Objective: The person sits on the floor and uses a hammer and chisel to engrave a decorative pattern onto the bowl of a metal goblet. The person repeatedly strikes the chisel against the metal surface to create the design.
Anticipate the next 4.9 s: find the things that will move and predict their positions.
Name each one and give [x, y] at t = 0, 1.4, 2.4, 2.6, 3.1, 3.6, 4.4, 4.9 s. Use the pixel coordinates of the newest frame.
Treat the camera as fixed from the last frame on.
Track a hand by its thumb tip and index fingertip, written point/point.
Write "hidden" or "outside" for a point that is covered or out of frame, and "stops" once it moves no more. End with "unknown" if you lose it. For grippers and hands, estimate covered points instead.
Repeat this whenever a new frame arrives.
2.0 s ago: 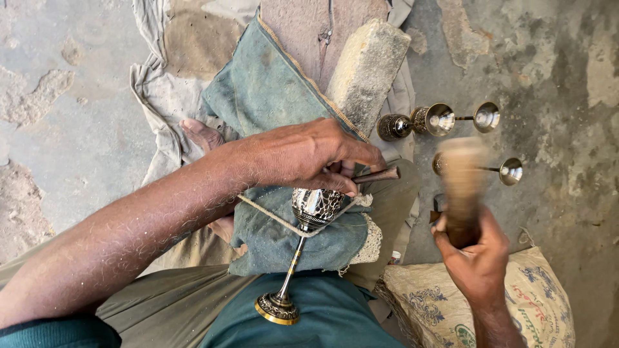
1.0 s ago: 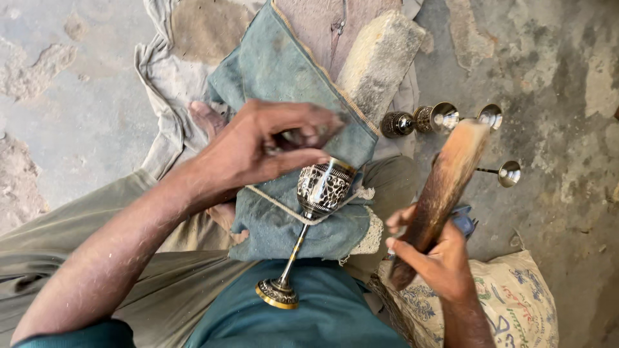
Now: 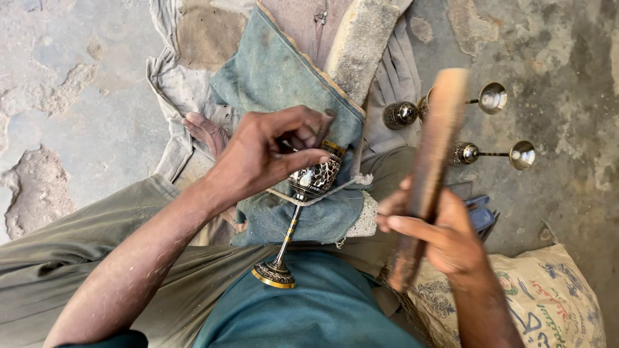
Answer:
small metal chisel: [321, 130] [308, 143] [313, 139] [313, 140] [338, 142] [368, 179] [352, 149] [350, 147]
wooden mallet stick: [428, 179] [409, 126] [434, 96] [434, 96] [471, 111] [454, 226] [497, 199] [460, 161]
left hand: [325, 162]/[322, 139] [321, 160]/[307, 137] [322, 159]/[315, 126] [323, 160]/[316, 128] [342, 166]/[344, 136] [353, 194]/[393, 173] [345, 174]/[362, 136] [341, 173]/[350, 140]
right hand: [394, 221]/[400, 179] [468, 155]/[448, 93] [458, 149]/[441, 87] [456, 148]/[443, 90] [463, 158]/[478, 107] [406, 249]/[425, 232] [439, 232]/[457, 204] [465, 198]/[469, 149]

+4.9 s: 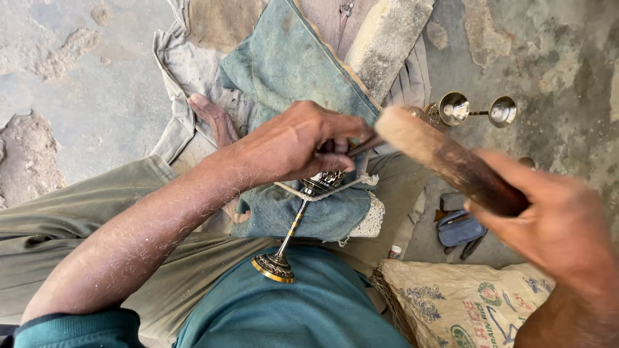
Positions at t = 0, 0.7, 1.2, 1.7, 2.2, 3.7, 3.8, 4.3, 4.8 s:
small metal chisel: [362, 148] [329, 101] [328, 104] [338, 110] [333, 107] [333, 109] [331, 110] [335, 112] [327, 108]
wooden mallet stick: [464, 172] [550, 159] [505, 65] [452, 103] [444, 88] [444, 86] [444, 66] [502, 57] [450, 88]
left hand: [351, 173]/[362, 141] [336, 132]/[335, 91] [341, 135]/[330, 99] [341, 139]/[338, 100] [340, 136]/[337, 95] [335, 138]/[333, 102] [335, 136]/[333, 101] [334, 137]/[333, 104] [336, 134]/[328, 100]
right hand: [466, 208]/[475, 161] [479, 186]/[506, 159] [501, 129]/[517, 88] [501, 126]/[491, 95] [500, 116]/[489, 88] [491, 106]/[494, 77] [497, 107]/[490, 81] [495, 114]/[502, 91] [529, 125]/[505, 87]

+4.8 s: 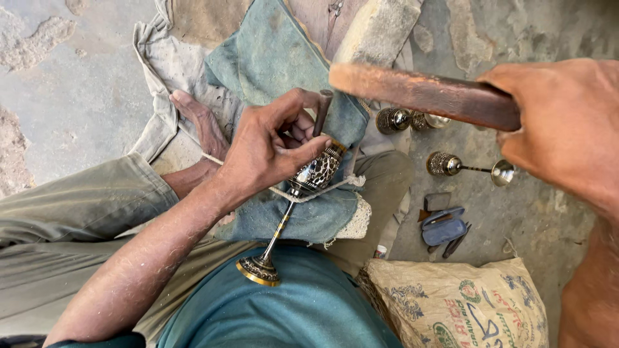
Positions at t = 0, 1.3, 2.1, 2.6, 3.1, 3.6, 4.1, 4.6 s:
small metal chisel: [320, 116] [369, 149] [368, 146] [367, 141] [365, 140] [364, 140] [364, 139] [314, 112]
wooden mallet stick: [440, 99] [484, 177] [522, 147] [513, 140] [462, 155] [474, 145] [532, 145] [488, 95]
left hand: [328, 142]/[321, 108] [352, 173]/[380, 137] [353, 170]/[381, 133] [353, 166]/[378, 127] [355, 162]/[379, 124] [354, 160]/[379, 123] [352, 161]/[375, 126] [326, 139]/[313, 111]
right hand: [514, 138]/[492, 100] [443, 211]/[453, 194] [461, 193]/[475, 171] [468, 189]/[480, 165] [471, 187]/[480, 164] [467, 185]/[477, 160] [475, 183]/[483, 159] [491, 146]/[508, 107]

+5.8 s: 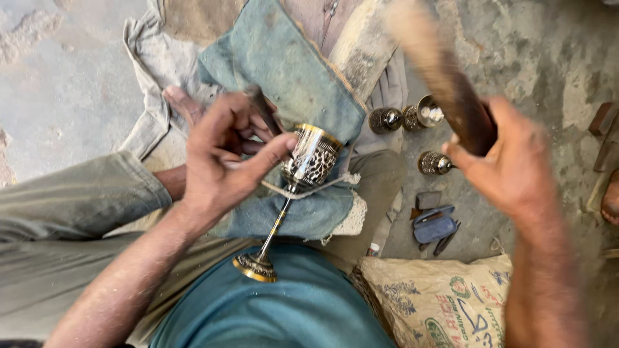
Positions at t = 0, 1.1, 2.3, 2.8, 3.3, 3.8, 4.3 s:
engraved metal goblet: [302, 174] [301, 186] [356, 187] [407, 185] [382, 198] [400, 209] [412, 235]
small metal chisel: [266, 114] [290, 181] [264, 226] [283, 255] hidden hidden hidden
wooden mallet stick: [450, 92] hidden [361, 243] stops
knotted white rope: [279, 190] [279, 190] [284, 218] [311, 220] [306, 231] [293, 164] [288, 164]
blue-green cloth: [290, 97] [290, 97] [281, 135] [291, 149] [315, 129] [304, 144] [299, 132]
left hand: [290, 144]/[269, 116] [312, 193]/[282, 131] [289, 221]/[271, 206] [294, 252]/[296, 222] [331, 187]/[323, 147] [265, 188]/[272, 170] [323, 75]/[307, 66]
right hand: [449, 146]/[472, 122] [347, 205]/[341, 183] [378, 134]/[374, 159] [388, 193]/[418, 187] [368, 201]/[383, 197] [389, 212]/[398, 213] [377, 230]/[392, 203]

